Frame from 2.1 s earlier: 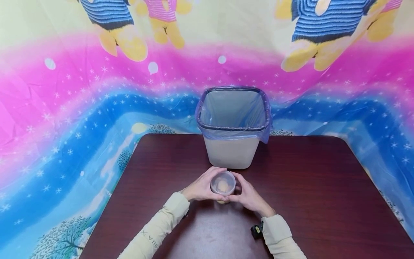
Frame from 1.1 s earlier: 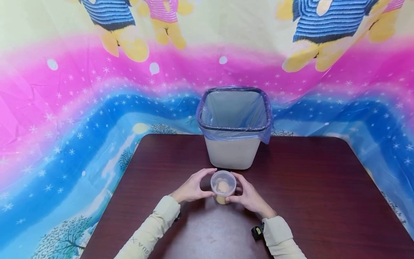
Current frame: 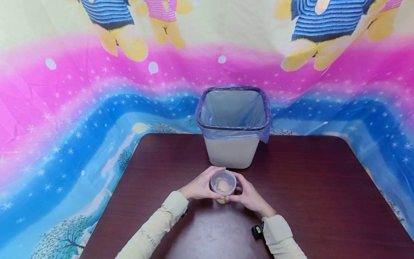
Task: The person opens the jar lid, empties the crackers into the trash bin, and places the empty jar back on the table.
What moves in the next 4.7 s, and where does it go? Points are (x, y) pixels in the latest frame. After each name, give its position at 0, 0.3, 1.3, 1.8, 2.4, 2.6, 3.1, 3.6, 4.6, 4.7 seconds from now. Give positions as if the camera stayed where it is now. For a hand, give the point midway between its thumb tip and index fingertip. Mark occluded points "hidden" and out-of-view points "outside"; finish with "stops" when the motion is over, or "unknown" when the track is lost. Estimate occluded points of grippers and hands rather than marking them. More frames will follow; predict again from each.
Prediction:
left hand: (226, 184) (229, 185) (228, 185) (224, 184) (218, 183) (217, 183) (215, 181) (217, 182) (228, 183) (228, 183)

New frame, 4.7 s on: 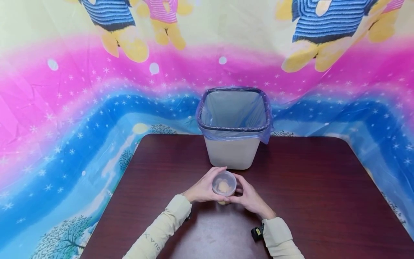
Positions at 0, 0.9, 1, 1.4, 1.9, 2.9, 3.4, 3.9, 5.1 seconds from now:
left hand: (229, 184) (229, 185) (230, 185) (227, 185) (223, 185) (216, 183) (217, 183) (221, 184) (229, 185)

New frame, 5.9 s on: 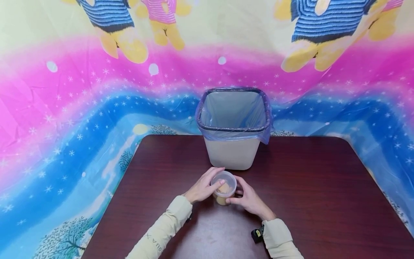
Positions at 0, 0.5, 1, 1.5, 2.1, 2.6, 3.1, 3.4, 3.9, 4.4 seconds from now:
left hand: (227, 176) (223, 177) (220, 180) (218, 186) (218, 185) (223, 185) (230, 186) stops

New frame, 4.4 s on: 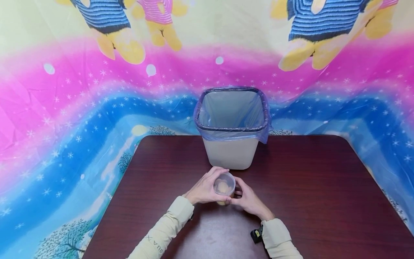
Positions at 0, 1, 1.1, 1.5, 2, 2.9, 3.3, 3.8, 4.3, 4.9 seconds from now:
clear round plastic lid: (224, 184) (223, 183) (223, 183) (220, 183) (218, 183) (211, 184) (209, 184) (207, 183) (204, 182) (195, 179)
left hand: (232, 186) (230, 185) (230, 185) (228, 186) (226, 186) (220, 186) (217, 185) (216, 185) (212, 184) (203, 181)

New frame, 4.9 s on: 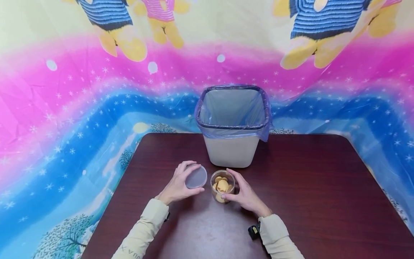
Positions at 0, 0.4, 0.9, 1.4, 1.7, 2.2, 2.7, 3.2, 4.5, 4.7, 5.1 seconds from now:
clear round plastic lid: (196, 177) (192, 175) (188, 175) (184, 176) (182, 176) (181, 177) (179, 179) stops
left hand: (204, 179) (200, 176) (196, 175) (191, 175) (190, 176) (188, 176) (185, 178) stops

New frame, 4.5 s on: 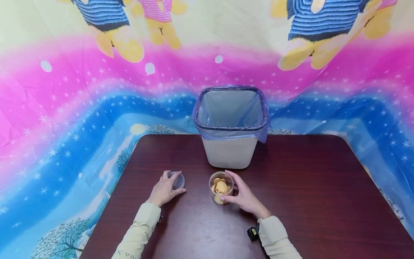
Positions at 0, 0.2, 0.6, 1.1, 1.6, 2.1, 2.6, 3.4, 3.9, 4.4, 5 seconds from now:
left hand: (185, 181) (185, 181) (185, 182) (185, 183) (185, 183) (185, 183) (185, 182) (186, 172) (190, 167) (190, 160) (190, 149)

